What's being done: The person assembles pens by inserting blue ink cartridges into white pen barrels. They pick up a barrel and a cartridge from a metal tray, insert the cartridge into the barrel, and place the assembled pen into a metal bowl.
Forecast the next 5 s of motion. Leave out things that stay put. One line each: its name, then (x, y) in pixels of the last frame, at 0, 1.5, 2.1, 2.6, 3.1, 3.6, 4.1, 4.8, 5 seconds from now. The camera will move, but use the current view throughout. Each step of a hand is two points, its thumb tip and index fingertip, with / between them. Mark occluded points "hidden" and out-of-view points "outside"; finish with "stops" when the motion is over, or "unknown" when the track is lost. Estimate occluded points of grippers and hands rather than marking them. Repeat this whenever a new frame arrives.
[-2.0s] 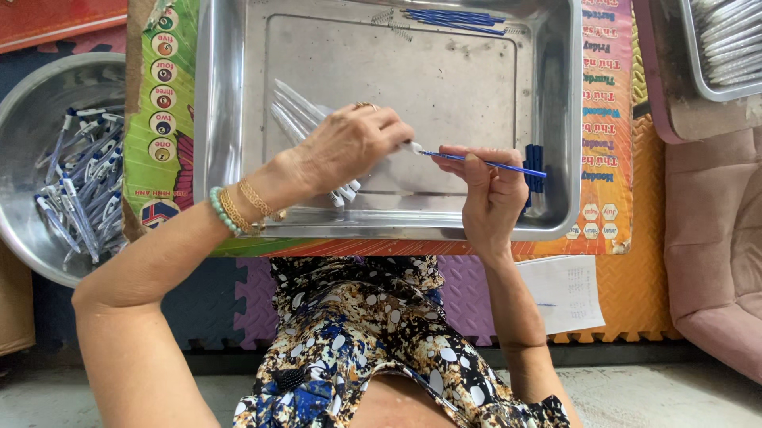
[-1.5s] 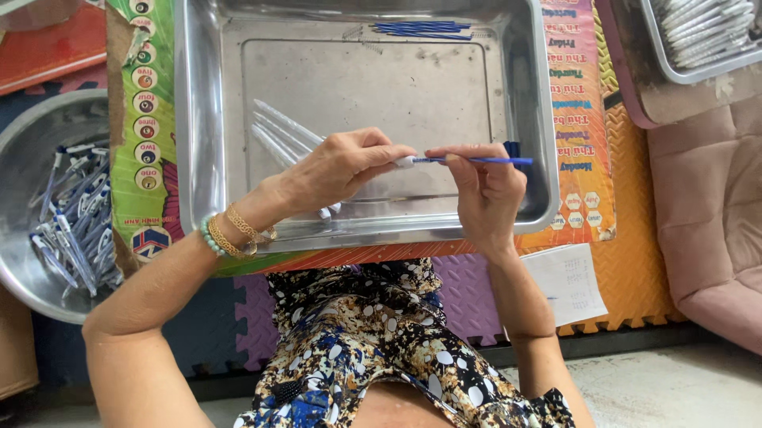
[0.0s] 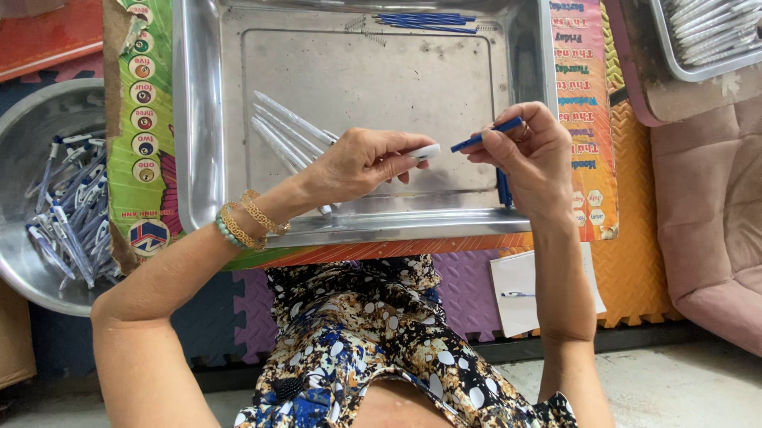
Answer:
blue pen plunger: (486, 136) (457, 146) (454, 139) (448, 143) (456, 144) (480, 138) (515, 138) (478, 140) (472, 145)
right hand: (488, 137)/(496, 125) (465, 146)/(459, 144) (461, 140)/(460, 126) (455, 141)/(453, 132) (458, 142)/(457, 133) (511, 129)/(494, 127) (559, 140)/(537, 134) (495, 137)/(492, 129) (487, 142)/(490, 137)

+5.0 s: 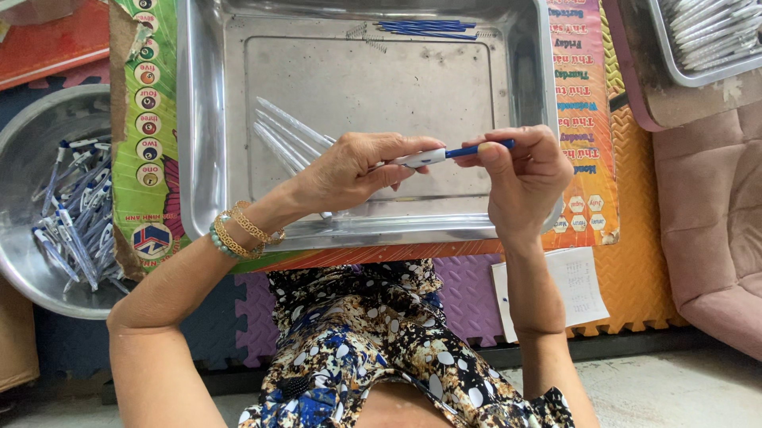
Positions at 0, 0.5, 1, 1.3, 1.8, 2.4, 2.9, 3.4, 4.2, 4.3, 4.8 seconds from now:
white pen barrel: (399, 162) (405, 156) (409, 163) (410, 164) (414, 169) (413, 164) (413, 168) (423, 161) (427, 153) (424, 155) (412, 159)
blue pen plunger: (474, 150) (462, 144) (457, 155) (453, 152) (456, 149) (459, 146) (458, 155) (464, 150) (456, 150) stops
left hand: (411, 169)/(442, 137) (413, 167)/(437, 138) (416, 174)/(442, 142) (413, 173)/(438, 150) (413, 167)/(436, 167) (414, 156)/(436, 165) (417, 159)/(435, 169) (421, 157)/(442, 154) (424, 153)/(440, 143) (422, 153)/(439, 145) (411, 158)/(429, 151)
right hand: (488, 147)/(491, 141) (482, 161)/(485, 134) (449, 164)/(453, 143) (460, 148)/(453, 143) (457, 154)/(447, 146) (474, 143)/(464, 129) (464, 150)/(453, 149) (469, 143)/(458, 142) (468, 141)/(472, 130) (464, 143)/(466, 135) (518, 145)/(497, 136)

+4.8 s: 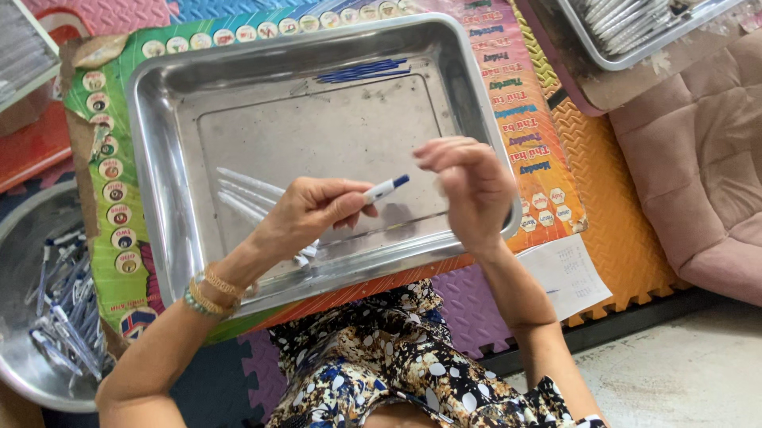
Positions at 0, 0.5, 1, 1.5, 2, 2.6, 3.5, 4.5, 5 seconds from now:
white pen barrel: (363, 199) (362, 199) (362, 192) (349, 193) (347, 200) (343, 194) (350, 194) (347, 200) (333, 199)
blue pen plunger: (398, 182) (407, 174) (402, 180) (419, 161) (444, 156) (424, 166) (424, 174) (401, 184) (378, 184)
left hand: (361, 198)/(379, 187) (368, 200)/(388, 174) (377, 201)/(390, 175) (364, 201)/(381, 169) (368, 202)/(386, 178) (369, 198)/(381, 173) (370, 200)/(379, 177) (374, 210)/(377, 181) (357, 208)/(360, 181)
right hand: (445, 173)/(430, 166) (430, 160)/(416, 163) (408, 171)/(404, 174) (458, 146)/(445, 148) (484, 144)/(470, 143) (458, 155)/(446, 152) (459, 169)/(445, 156) (414, 183)/(416, 166) (390, 197)/(381, 171)

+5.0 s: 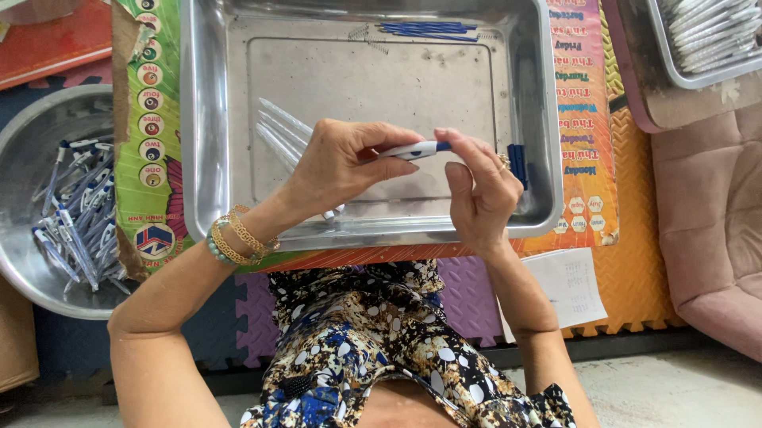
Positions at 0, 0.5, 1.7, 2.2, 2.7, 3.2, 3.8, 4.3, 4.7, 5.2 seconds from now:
white pen barrel: (391, 152) (387, 130) hidden hidden hidden hidden hidden hidden hidden hidden
blue pen plunger: (442, 146) (421, 120) hidden hidden hidden hidden hidden hidden hidden hidden
thin blue ink cartridge: hidden hidden (490, 113) (501, 118) (478, 136) (476, 140) (458, 148) (479, 153) (466, 161) (458, 165)
white pen barrel: (300, 127) (300, 127) (300, 127) (300, 127) (300, 127) (300, 127) (300, 127) (308, 132) (309, 134) (304, 151)
small metal spring: hidden hidden hidden (390, 96) (397, 117) (406, 131) (420, 155) (433, 158) (415, 164) (409, 169)
left hand: (413, 167)/(423, 140) (385, 146)/(401, 119) (348, 37)/(358, 31) (390, 106)/(391, 90) (394, 126)/(405, 110) (399, 139)/(416, 118) (433, 175)/(444, 132) (329, 163)/(341, 152) (332, 154)/(340, 142) (327, 175)/(333, 157)
right hand: (452, 163)/(448, 133) (490, 143)/(499, 98) (494, 117)/(491, 105) (535, 107)/(540, 121) (509, 130)/(520, 140) (505, 139)/(513, 142) (480, 142)/(453, 145) (500, 148)/(474, 150) (476, 158)/(452, 161) (465, 162)/(440, 168)

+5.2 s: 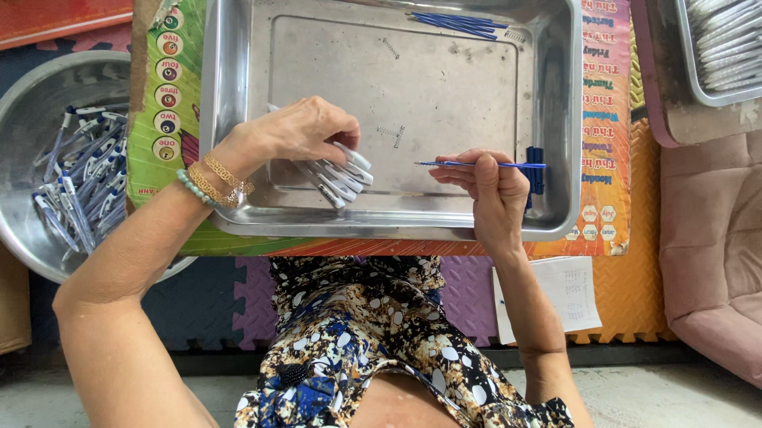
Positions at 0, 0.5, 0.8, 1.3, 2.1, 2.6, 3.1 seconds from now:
thin blue ink cartridge: (481, 164) (484, 165) (492, 146) hidden hidden hidden hidden
white pen barrel: (321, 137) (368, 148) (388, 154) (428, 141) (423, 144) (430, 148) (429, 154)
blue pen plunger: hidden hidden hidden hidden (476, 180) (477, 166) (520, 157)
left hand: (342, 163)/(349, 146) (396, 156)/(405, 146) (408, 166)/(422, 147) (432, 155)/(450, 131) (434, 165)/(449, 136) (450, 168)/(459, 157) (438, 165)/(456, 140)
right hand: (488, 162)/(461, 165) (481, 163)/(455, 160) (474, 139)/(455, 144) (516, 166)/(527, 141) (485, 190)/(473, 171) (480, 176)/(484, 161) (539, 160)/(538, 151)

